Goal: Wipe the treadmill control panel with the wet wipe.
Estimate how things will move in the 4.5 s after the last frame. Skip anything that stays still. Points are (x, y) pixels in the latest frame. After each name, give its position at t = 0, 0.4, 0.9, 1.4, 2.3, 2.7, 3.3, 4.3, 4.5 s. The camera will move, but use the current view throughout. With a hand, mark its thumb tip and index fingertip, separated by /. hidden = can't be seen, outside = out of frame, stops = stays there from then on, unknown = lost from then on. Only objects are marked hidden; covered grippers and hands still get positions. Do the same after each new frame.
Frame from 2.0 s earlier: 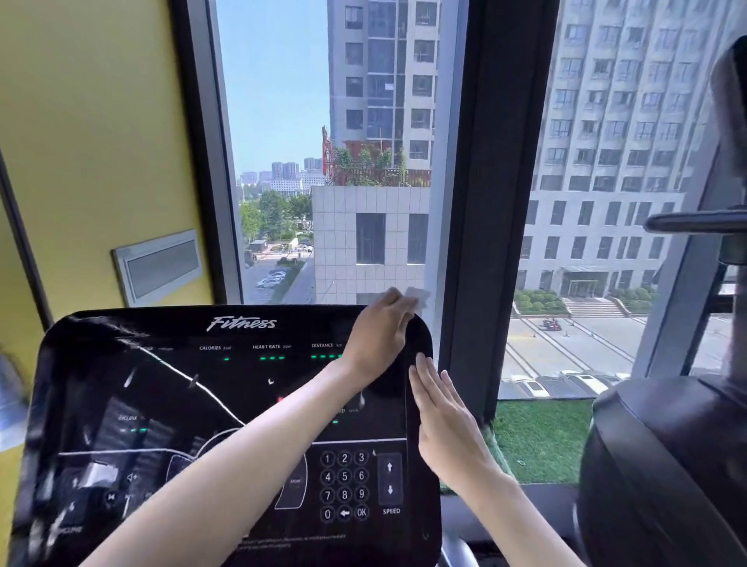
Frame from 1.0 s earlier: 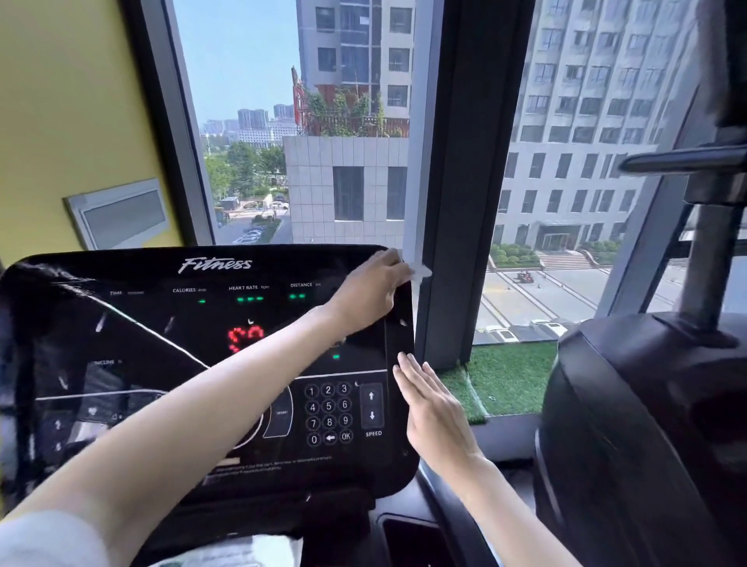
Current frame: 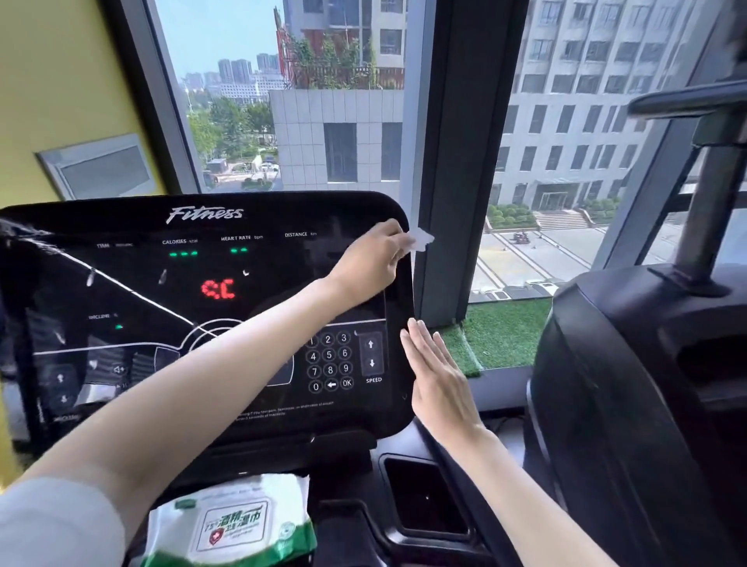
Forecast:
white wet wipe: (418, 238) (421, 259) (429, 345) (425, 316) (426, 389) (402, 444) (391, 420) (153, 443) (94, 451)
left hand: (390, 252)/(408, 251) (389, 279)/(411, 272) (393, 349)/(420, 347) (389, 329)/(416, 322) (391, 396)/(414, 393) (376, 432)/(394, 440) (355, 425)/(380, 421) (104, 443)/(155, 439) (40, 455)/(94, 450)
right hand: (427, 375)/(407, 330) (425, 397)/(403, 365) (423, 405)/(405, 366) (437, 412)/(415, 401) (448, 377)/(432, 375) (442, 375)/(427, 375) (414, 407)/(403, 392) (213, 448)/(188, 436) (177, 462)/(152, 448)

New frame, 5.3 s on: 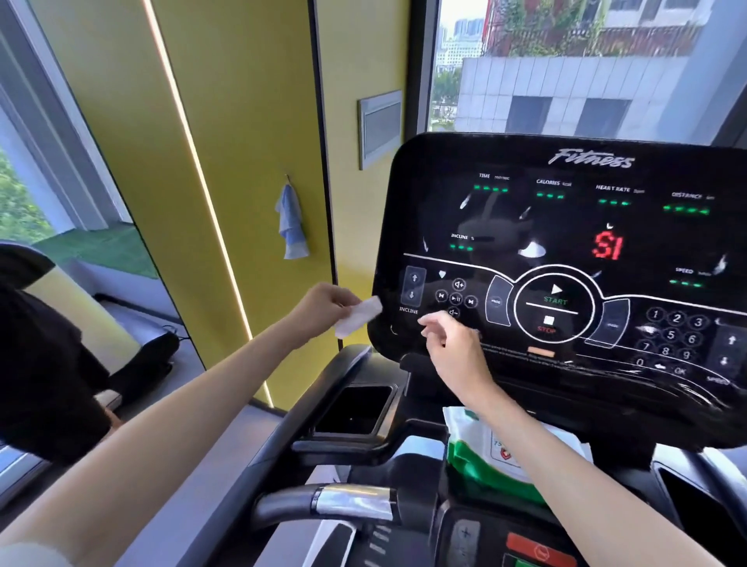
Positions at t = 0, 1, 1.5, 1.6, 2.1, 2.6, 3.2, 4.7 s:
white wet wipe: (358, 316) (374, 268) (382, 306) (381, 318) (385, 324) (397, 328) (450, 300) (427, 187)
left hand: (344, 311)/(361, 311) (364, 274)/(365, 278) (374, 323)/(388, 320) (372, 339)/(387, 333) (383, 317)/(388, 313) (385, 331)/(393, 329) (450, 287)/(453, 277) (420, 209)/(428, 180)
right hand: (433, 336)/(417, 325) (427, 343)/(417, 337) (428, 381)/(419, 358) (429, 385)/(419, 359) (432, 377)/(418, 343) (437, 379)/(419, 343) (454, 301)/(454, 297) (529, 282)/(518, 241)

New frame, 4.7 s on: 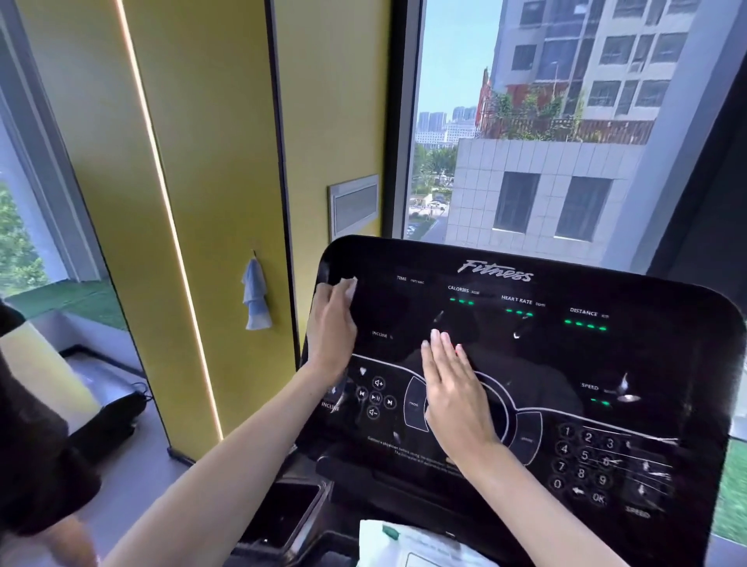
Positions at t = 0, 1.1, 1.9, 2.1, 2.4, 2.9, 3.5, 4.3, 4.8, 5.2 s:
white wet wipe: (349, 286) (344, 307) (438, 295) (401, 272) (412, 276) (433, 299) (451, 344) (421, 335) (458, 306) (499, 325)
left hand: (343, 306)/(350, 279) (341, 319)/(342, 307) (407, 319)/(442, 288) (393, 308)/(406, 264) (402, 312)/(418, 269) (414, 318)/(431, 289) (423, 358)/(444, 329) (401, 359)/(417, 325) (432, 337)/(454, 299) (466, 333)/(492, 307)
right hand: (444, 387)/(434, 345) (455, 383)/(436, 342) (492, 394)/(479, 337) (497, 385)/(479, 336) (487, 392)/(476, 337) (505, 396)/(482, 347) (499, 395)/(481, 350) (504, 390)/(484, 350) (537, 424)/(516, 360) (542, 429)/(524, 369)

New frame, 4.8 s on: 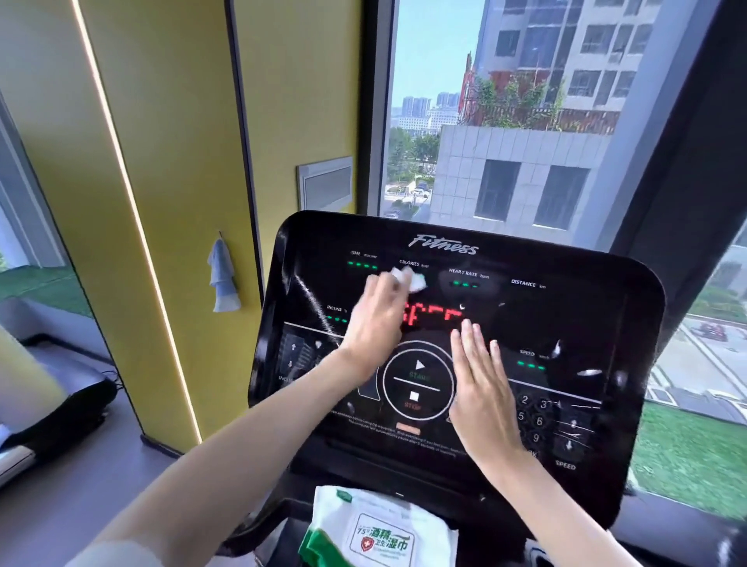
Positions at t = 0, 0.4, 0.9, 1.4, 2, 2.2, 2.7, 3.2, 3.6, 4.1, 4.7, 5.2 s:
white wet wipe: (409, 279) (446, 297) (425, 255) (476, 326) (462, 324) (446, 309) (439, 322) (473, 361) (494, 348) (442, 259) (528, 289) (603, 318)
left hand: (384, 310)/(405, 273) (414, 305)/(440, 280) (399, 291)/(425, 256) (438, 327)/(473, 316) (427, 327)/(462, 314) (418, 326)/(451, 302) (404, 331)/(441, 313) (437, 368)/(476, 348) (454, 349)/(496, 332) (417, 299)/(442, 273) (483, 313)/(525, 292) (547, 333)/(598, 320)
right hand: (479, 389)/(460, 330) (484, 394)/(469, 338) (506, 390)/(492, 333) (506, 387)/(496, 335) (508, 388)/(496, 334) (509, 389)/(495, 335) (521, 387)/(499, 335) (540, 412)/(523, 352) (542, 442)/(540, 378) (576, 440)/(569, 367) (581, 447)/(567, 375) (582, 443)/(568, 373)

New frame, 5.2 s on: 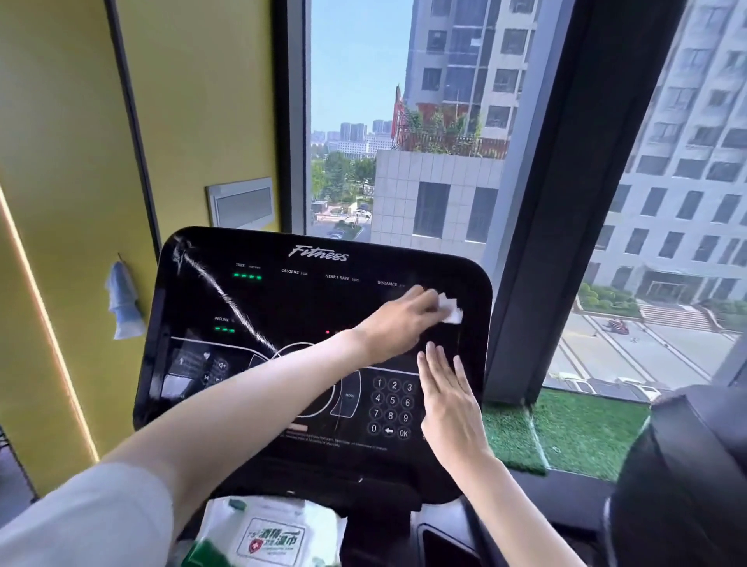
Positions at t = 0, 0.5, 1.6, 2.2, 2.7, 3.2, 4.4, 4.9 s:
white wet wipe: (448, 309) (446, 294) (376, 309) (335, 314) (389, 329) (459, 350) (386, 355) (262, 376)
left hand: (408, 325)/(445, 310) (401, 316)/(441, 296) (353, 347)/(376, 304) (324, 352)/(337, 312) (375, 365)/(395, 323) (427, 372)/(461, 342) (380, 364)/(396, 346) (256, 385)/(263, 359)
right hand: (442, 417)/(428, 358) (456, 432)/(451, 382) (448, 429)/(442, 377) (454, 423)/(448, 380) (456, 438)/(449, 380) (468, 429)/(459, 393) (437, 400)/(426, 376) (269, 381)/(261, 376)

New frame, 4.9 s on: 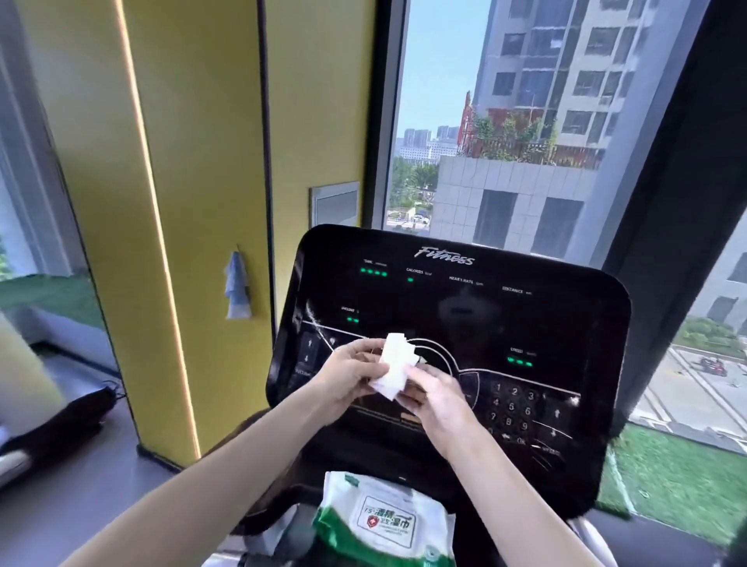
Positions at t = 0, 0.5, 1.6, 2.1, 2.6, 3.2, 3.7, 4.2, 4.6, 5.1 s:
white wet wipe: (394, 365) (360, 372) (295, 409) (286, 426) (296, 378) (309, 323) (363, 365) (348, 317) (345, 353) (332, 392)
left hand: (389, 372)/(394, 350) (364, 374)/(361, 370) (294, 401)/(297, 409) (287, 417)/(285, 417) (289, 374)/(293, 372) (298, 343)/(305, 332) (336, 369)/(355, 362) (329, 339)/(343, 325) (321, 368)/(340, 355) (303, 396)/(324, 388)
right hand: (401, 370)/(394, 365) (365, 372)/(356, 374) (305, 414)/(306, 386) (298, 415)/(300, 398) (355, 416)/(347, 380) (379, 421)/(368, 386) (384, 439)/(371, 393) (388, 429)/(377, 397) (402, 449)/(379, 405) (398, 453)/(380, 412)

